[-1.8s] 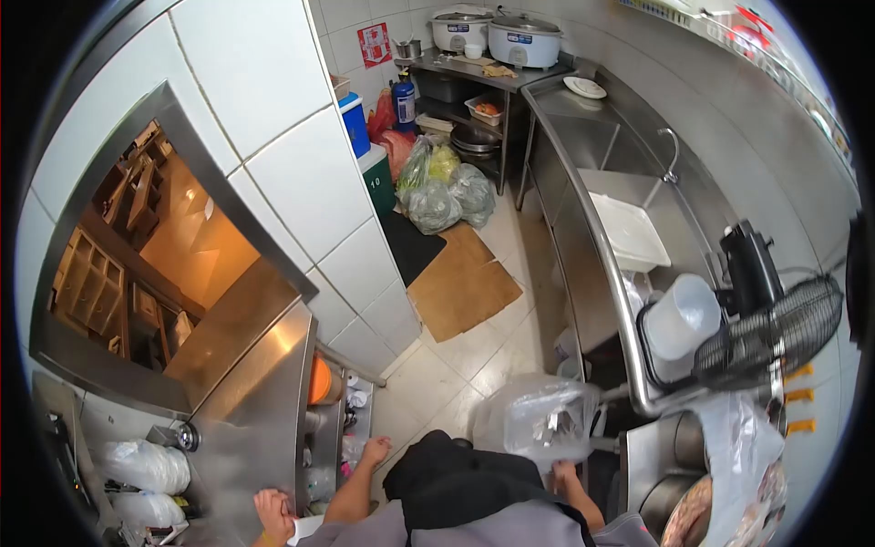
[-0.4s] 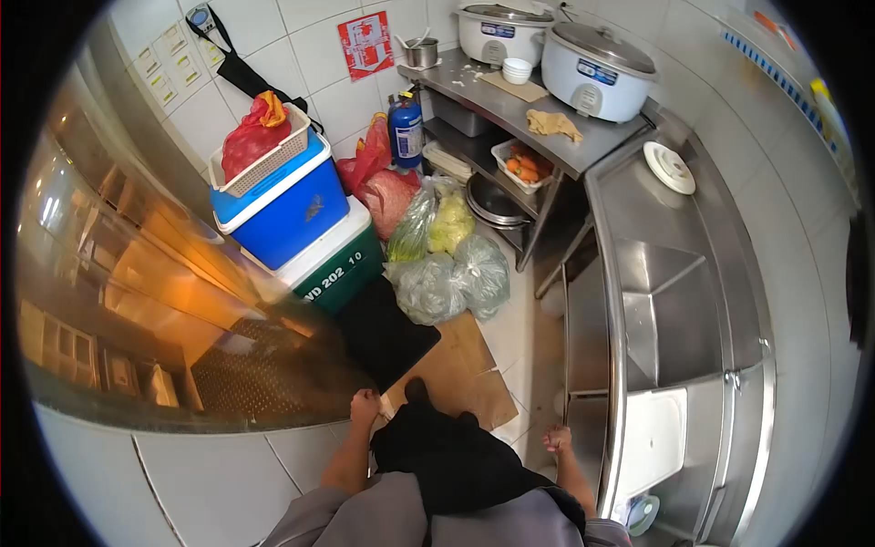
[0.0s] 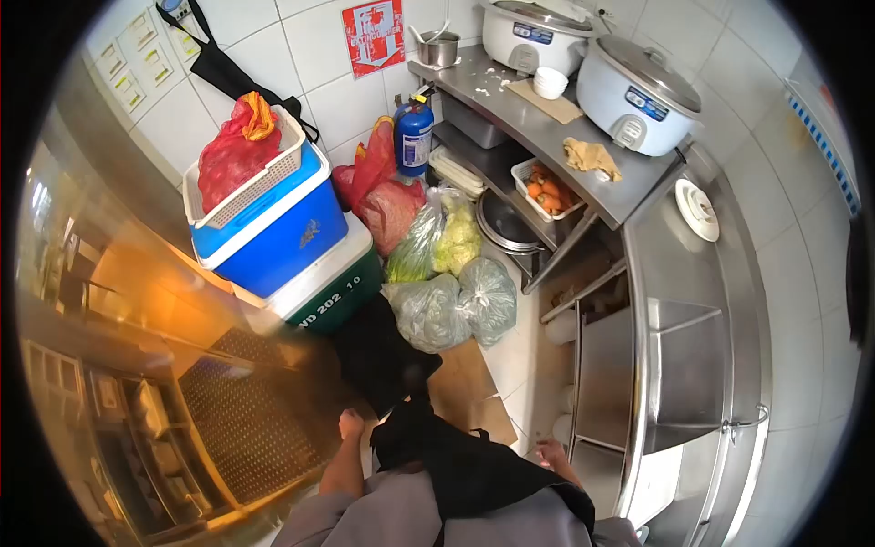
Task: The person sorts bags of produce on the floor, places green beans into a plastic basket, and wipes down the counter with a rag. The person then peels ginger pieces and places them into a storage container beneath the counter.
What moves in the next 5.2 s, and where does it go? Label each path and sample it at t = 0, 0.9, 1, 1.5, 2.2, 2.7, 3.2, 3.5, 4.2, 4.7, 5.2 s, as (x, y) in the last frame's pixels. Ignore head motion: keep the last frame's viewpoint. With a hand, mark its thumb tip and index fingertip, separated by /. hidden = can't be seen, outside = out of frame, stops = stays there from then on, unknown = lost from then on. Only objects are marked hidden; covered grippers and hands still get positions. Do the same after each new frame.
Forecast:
red mesh sack of ginger: (387, 208) (387, 208) (387, 208) (383, 207) (378, 206) (384, 200) (380, 211) (387, 207) (386, 232) (380, 230) (408, 263)
left hand: (355, 410)/(355, 409) (373, 281)/(374, 280) (370, 268)/(371, 269) (352, 244)/(355, 245) (358, 214)/(360, 214) (378, 212)/(376, 204) (363, 214)/(373, 214) (397, 230)/(400, 222) (385, 205)/(365, 219) (378, 201)/(376, 207) (407, 252)/(404, 260)
right hand: (538, 447)/(534, 444) (506, 354)/(507, 356) (483, 313)/(489, 317) (372, 158)/(389, 155) (379, 202)/(374, 202) (395, 174)/(401, 175) (359, 209)/(367, 207) (387, 218)/(392, 217) (410, 250)/(415, 246) (408, 244)/(415, 237) (425, 304)/(431, 296)

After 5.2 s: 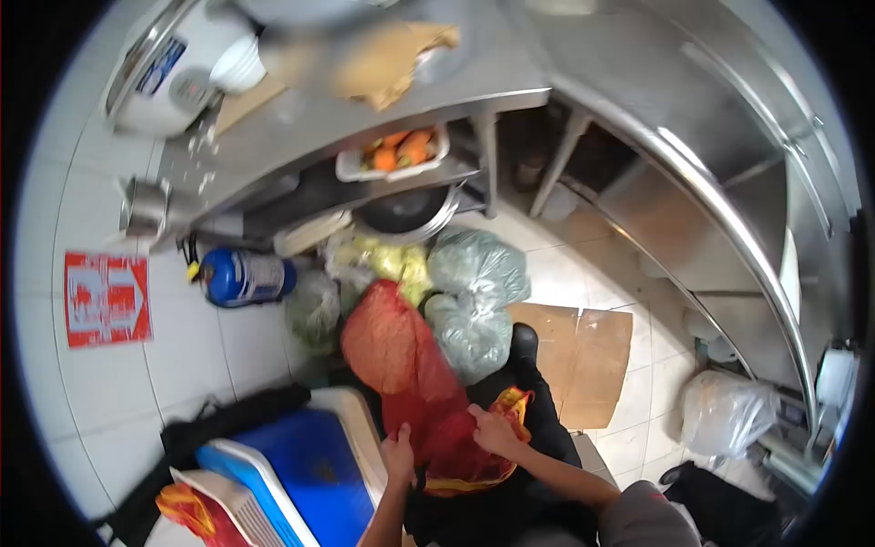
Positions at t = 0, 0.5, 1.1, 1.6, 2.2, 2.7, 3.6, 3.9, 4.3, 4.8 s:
red mesh sack of ginger: (396, 358) (486, 379) (624, 334) (586, 321) stops
clear bag of leafy greens: (313, 309) (313, 309) (313, 309) (313, 309) (312, 317) (315, 316) (331, 342) (373, 329) (538, 304) (554, 263)
left hand: (400, 421)/(407, 424) (498, 390)/(504, 387) (561, 325)/(564, 321) (358, 389)/(354, 386) (349, 384)/(336, 377) (350, 385)/(339, 378) (345, 388)/(329, 379) (346, 389)/(328, 377) (348, 390)/(330, 376) (410, 373)/(398, 361)
right hand: (476, 427)/(468, 409) (603, 449)/(595, 425) (681, 341)/(672, 330) (579, 275)/(587, 259) (317, 311)/(313, 291) (324, 329)/(329, 323) (350, 364)/(358, 361) (395, 357)/(402, 357) (564, 298)/(564, 303) (569, 267)/(577, 267)

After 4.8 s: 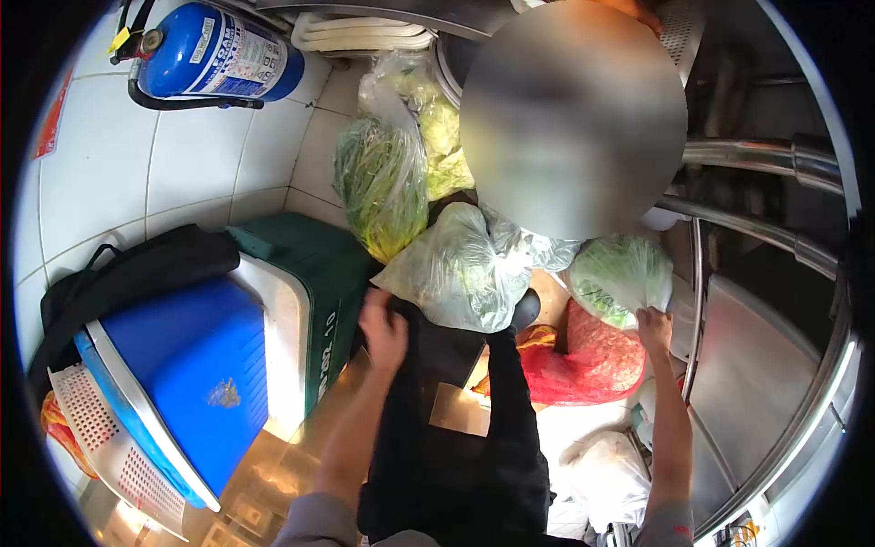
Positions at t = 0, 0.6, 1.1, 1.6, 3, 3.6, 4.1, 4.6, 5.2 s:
clear bag of leafy greens: (619, 278) (637, 272) stops
knotted bag of green vegetables: (536, 243) (536, 243) (515, 198) (528, 207) (497, 241) (528, 262) (533, 259) (540, 279) (540, 279)
knotted bag of green vegetables: (455, 271) (455, 271) (455, 271) (451, 264) (435, 304) (447, 308) (447, 308) (459, 347) (459, 347)
clear bag of cabbages: (440, 141) (440, 141) (440, 141) (440, 141) (440, 141) (440, 141) (450, 145) (417, 201) (413, 226)
clear bag of green onions: (381, 182) (381, 182) (381, 182) (381, 182) (381, 182) (387, 196) (397, 213) (364, 308) (322, 321)
left hand: (393, 317)/(385, 294) (440, 369)/(441, 357) (444, 313)/(448, 298) (494, 277)/(496, 251) (414, 174)/(395, 153) (367, 130)/(368, 129) (378, 177)/(377, 187) (423, 417)/(402, 422) (358, 473)/(351, 470)
right hand: (647, 316)/(651, 321) (494, 261)/(503, 273) (524, 236)/(533, 240) (523, 232)/(520, 241) (501, 319)/(504, 326) (500, 338)/(501, 338) (498, 322)/(499, 324) (428, 318)/(445, 314) (405, 346)/(397, 336)

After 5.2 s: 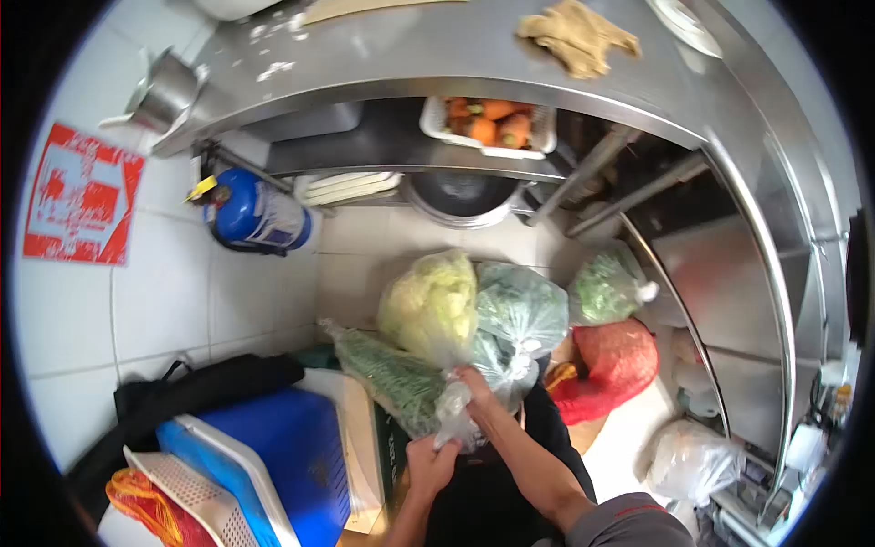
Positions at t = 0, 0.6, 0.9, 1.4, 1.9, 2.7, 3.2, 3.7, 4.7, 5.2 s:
knotted bag of green vegetables: (521, 308) (521, 308) (521, 308) (521, 308) (490, 289) (416, 272) (330, 254) (330, 254) (330, 254) (306, 260)
knotted bag of green vegetables: (500, 369) (500, 369) (500, 369) (500, 369) (455, 356) (388, 347) (356, 295) (356, 295) (350, 304) (319, 300)
clear bag of cabbages: (432, 306) (596, 369) (636, 347) (573, 360) (521, 330) stops
clear bag of green onions: (392, 377) (571, 469) (637, 428) hidden hidden (569, 438) stops
left hand: (452, 440)/(446, 447) outside (678, 497)/(683, 478) (472, 408)/(466, 402) (449, 412)/(449, 402) (341, 366)/(324, 354) (340, 367)/(321, 355) (341, 367)/(322, 356) (343, 369)/(329, 358) (341, 369)/(331, 360)
right hand: (454, 367)/(447, 365) (718, 444)/(716, 441) (701, 433)/(700, 432) (607, 431)/(608, 430) (502, 337)/(506, 334) (410, 306)/(418, 312) (295, 242)/(298, 241) (405, 292)/(403, 283) (336, 289)/(339, 293) (313, 249)/(315, 258)

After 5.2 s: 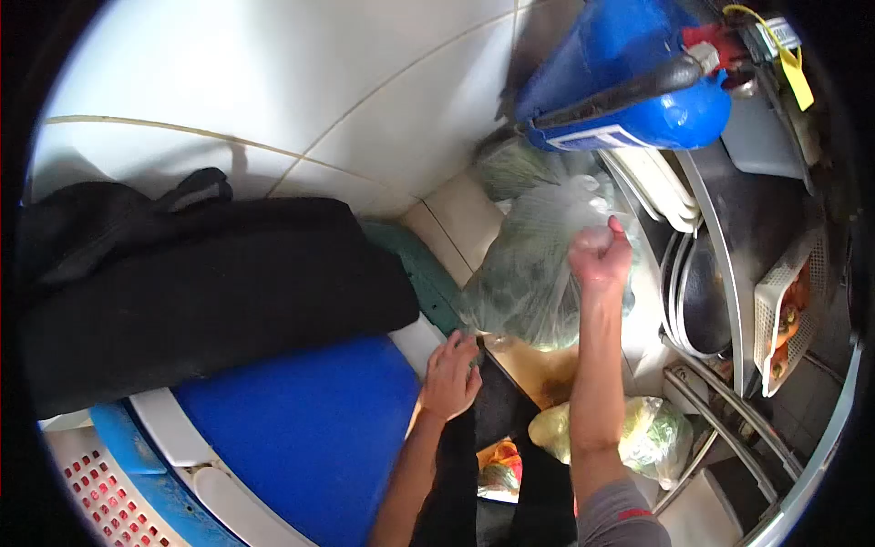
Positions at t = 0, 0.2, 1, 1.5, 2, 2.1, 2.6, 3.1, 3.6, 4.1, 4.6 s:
knotted bag of green vegetables: (526, 167) (568, 208) (556, 184) stops
knotted bag of green vegetables: (540, 271) (493, 266) (503, 266) stops
clear bag of green onions: (498, 479) (498, 479) (498, 479) (498, 479) (498, 479) (498, 479) (498, 479) (498, 479) (498, 479) (498, 479) (515, 492)
left hand: (476, 371)/(474, 349) (474, 371)/(472, 351) (478, 370)/(475, 345) (482, 380)/(480, 360) (470, 446)/(464, 428) (467, 446)/(459, 429) (464, 436)/(457, 419) (443, 434)/(439, 419) (496, 477)/(501, 471) (541, 489)/(550, 488) (540, 482)/(545, 481)
right hand: (607, 217)/(605, 237) (550, 177)/(544, 192) (555, 415)/(562, 401) (537, 498)/(546, 491) unknown

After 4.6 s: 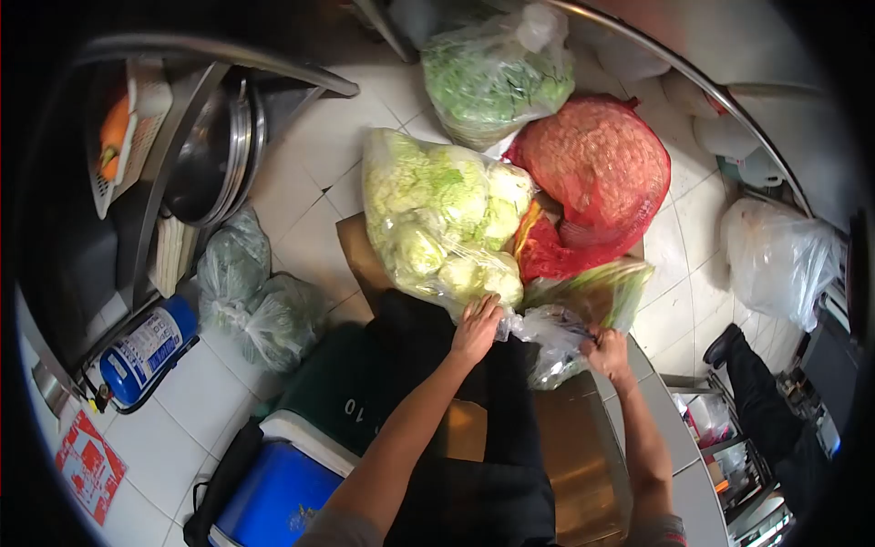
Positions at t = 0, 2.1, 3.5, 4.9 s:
red mesh sack of ginger: (595, 175) (341, 404) (189, 372) (340, 344)
clear bag of green onions: (591, 298) (197, 494) stops
left hand: (492, 321)/(497, 309) (254, 533)/(263, 532) (167, 439)/(175, 436) (223, 435)/(221, 422)
right hand: (585, 343)/(587, 335) outside (229, 421)/(207, 388) (256, 442)/(244, 399)

